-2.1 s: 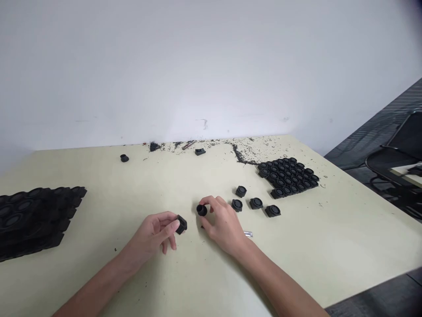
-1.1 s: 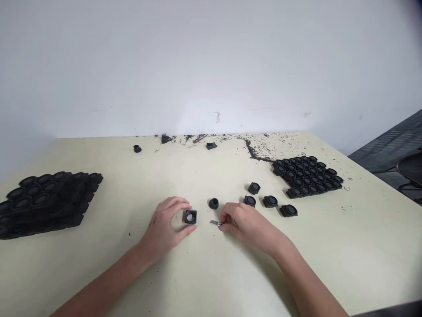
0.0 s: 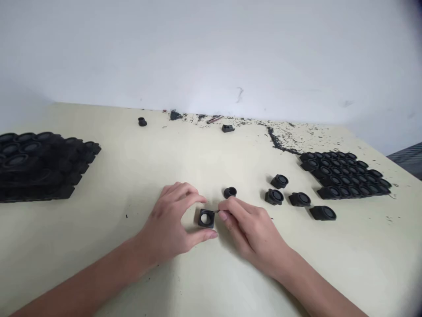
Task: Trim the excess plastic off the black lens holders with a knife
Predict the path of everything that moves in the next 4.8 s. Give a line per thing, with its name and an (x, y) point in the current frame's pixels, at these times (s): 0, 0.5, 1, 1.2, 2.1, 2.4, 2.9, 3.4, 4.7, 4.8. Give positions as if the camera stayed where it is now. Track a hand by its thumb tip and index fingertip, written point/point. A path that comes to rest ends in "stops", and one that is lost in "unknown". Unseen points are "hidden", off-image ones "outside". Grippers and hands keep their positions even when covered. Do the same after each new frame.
slim craft knife: (221, 212) (231, 210) (230, 221) (229, 221) (230, 221) (230, 225) (230, 218) (231, 218) (233, 226) (234, 218)
left hand: (213, 232)/(206, 208) (210, 234)/(211, 211) (214, 236)/(211, 220) (213, 237)/(209, 223) (214, 240)/(210, 222) (215, 240)/(209, 222) (215, 241)/(209, 222) (216, 241)/(212, 220) (214, 234)/(213, 220) (215, 233)/(214, 219)
right hand: (224, 216)/(221, 217) (223, 214)/(222, 217) (221, 219)/(225, 230) (220, 222)/(225, 234) (223, 226)/(223, 233) (223, 228)/(222, 231) (223, 224)/(223, 229) (223, 222)/(224, 228) (224, 224)/(224, 230) (225, 220)/(225, 226)

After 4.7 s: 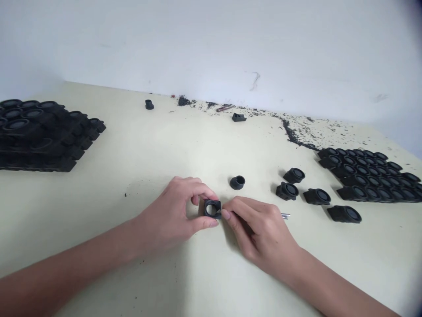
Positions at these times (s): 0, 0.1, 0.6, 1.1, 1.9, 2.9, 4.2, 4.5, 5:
slim craft knife: (239, 216) (241, 208) (245, 202) (247, 208) (241, 207) (242, 214) (243, 210) (242, 213) (247, 206)
left hand: (218, 222)/(217, 207) (218, 221)/(218, 206) (215, 226)/(220, 209) (219, 229)/(209, 198) (214, 224)/(210, 217) (216, 228)/(220, 218) (217, 229)/(219, 216) (217, 229)/(218, 216) (207, 232)/(219, 194)
right hand: (229, 212)/(228, 219) (231, 209)/(231, 215) (236, 203)/(233, 209) (235, 209)/(234, 215) (231, 211)/(231, 219) (232, 211)/(232, 219) (233, 212)/(233, 219) (233, 211)/(233, 218) (235, 206)/(235, 213)

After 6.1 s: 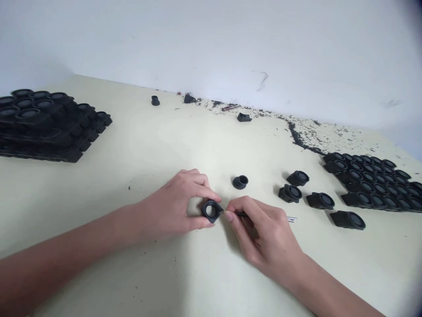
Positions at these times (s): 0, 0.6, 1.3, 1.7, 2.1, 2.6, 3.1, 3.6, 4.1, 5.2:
slim craft knife: (241, 213) (241, 210) (251, 206) (250, 209) (249, 207) (242, 212) (245, 205) (245, 208) stops
left hand: (214, 222)/(220, 208) (210, 222)/(218, 206) (208, 225)/(220, 198) (208, 210)/(216, 203) (209, 206)/(219, 203) (214, 207)/(219, 206) (215, 209)/(216, 207) (216, 210)/(216, 208) (217, 211)/(218, 208) (215, 210)/(217, 212)
right hand: (232, 213)/(233, 215) (232, 212)/(233, 214) (236, 206)/(236, 207) (237, 211)/(236, 212) (237, 208)/(238, 214) (233, 214)/(233, 217) (235, 209)/(234, 212) (234, 209)/(234, 214) (232, 210)/(234, 218) (231, 211)/(235, 220)

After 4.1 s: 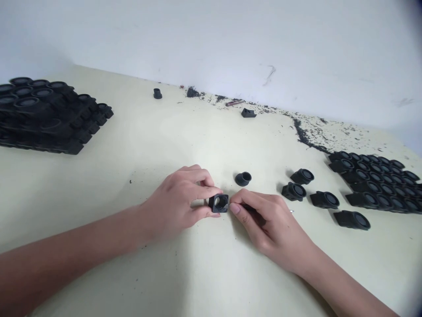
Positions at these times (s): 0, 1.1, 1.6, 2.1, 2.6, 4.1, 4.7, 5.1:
slim craft knife: (247, 207) (247, 207) (249, 207) (250, 207) (252, 212) (250, 208) (246, 216) (244, 213)
left hand: (219, 207)/(220, 204) (217, 207)/(219, 208) (216, 211)/(216, 212) (217, 212)/(219, 211) (218, 216)/(217, 211) (215, 215)/(214, 208) (216, 215)/(214, 211) (218, 215)/(214, 212)
right hand: (234, 207)/(236, 215) (234, 207)/(237, 217) (233, 209)/(237, 219) (234, 209)/(238, 220) (234, 216)/(240, 228) (240, 210)/(238, 213) (237, 213)/(234, 216) (239, 214)/(236, 216)

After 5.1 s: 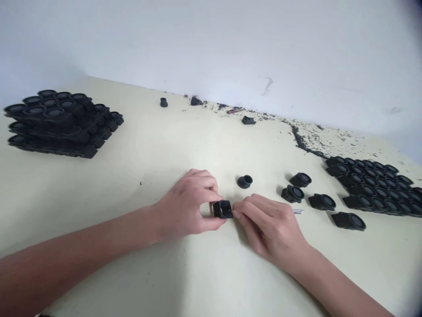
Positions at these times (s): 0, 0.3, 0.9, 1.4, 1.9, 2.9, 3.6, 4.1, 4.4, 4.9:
square black lens holder: (222, 210) (223, 209) (222, 208) (223, 210) (223, 212) (228, 201) (224, 202) (222, 205) (222, 210) (222, 208)
slim craft knife: (245, 213) (244, 211) (243, 209) (244, 211) (245, 216) (253, 202) (251, 208) (250, 204) (250, 206) (249, 211)
left hand: (222, 215)/(218, 212) (223, 217)/(218, 212) (224, 216)/(219, 212) (224, 218)/(220, 213) (225, 220)/(220, 215) (218, 214)/(227, 186) (227, 229)/(228, 198) (220, 210)/(226, 201) (219, 216)/(218, 206) (224, 220)/(216, 208)
right hand: (241, 214)/(238, 216) (240, 213)/(236, 214) (241, 212)/(237, 213) (241, 211)/(237, 213) (240, 213)/(236, 215) (245, 203)/(243, 205) (241, 212)/(236, 212) (240, 206)/(239, 207) (239, 208)/(238, 209) (238, 214)/(238, 219)

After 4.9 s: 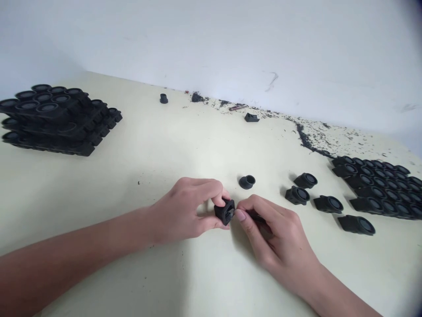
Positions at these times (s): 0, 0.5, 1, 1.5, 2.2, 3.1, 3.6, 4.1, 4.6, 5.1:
slim craft knife: (253, 214) (252, 219) (256, 224) (256, 222) (263, 207) (251, 215) (265, 216) (262, 211) (263, 220) (261, 220)
left hand: (226, 223)/(218, 210) (228, 225)/(220, 206) (230, 224)/(210, 205) (232, 224)/(212, 203) (234, 220)/(222, 203) (229, 216)/(240, 202) (232, 224)/(235, 209) (234, 228)/(232, 211) (233, 227)/(236, 209) (233, 220)/(243, 194)
right hand: (241, 217)/(240, 222) (243, 217)/(242, 222) (246, 217)/(245, 223) (247, 216)/(245, 219) (252, 209)/(252, 212) (245, 217)/(244, 219) (250, 213)/(251, 218) (250, 212)/(251, 216) (251, 217)/(252, 221) (251, 220)/(247, 223)

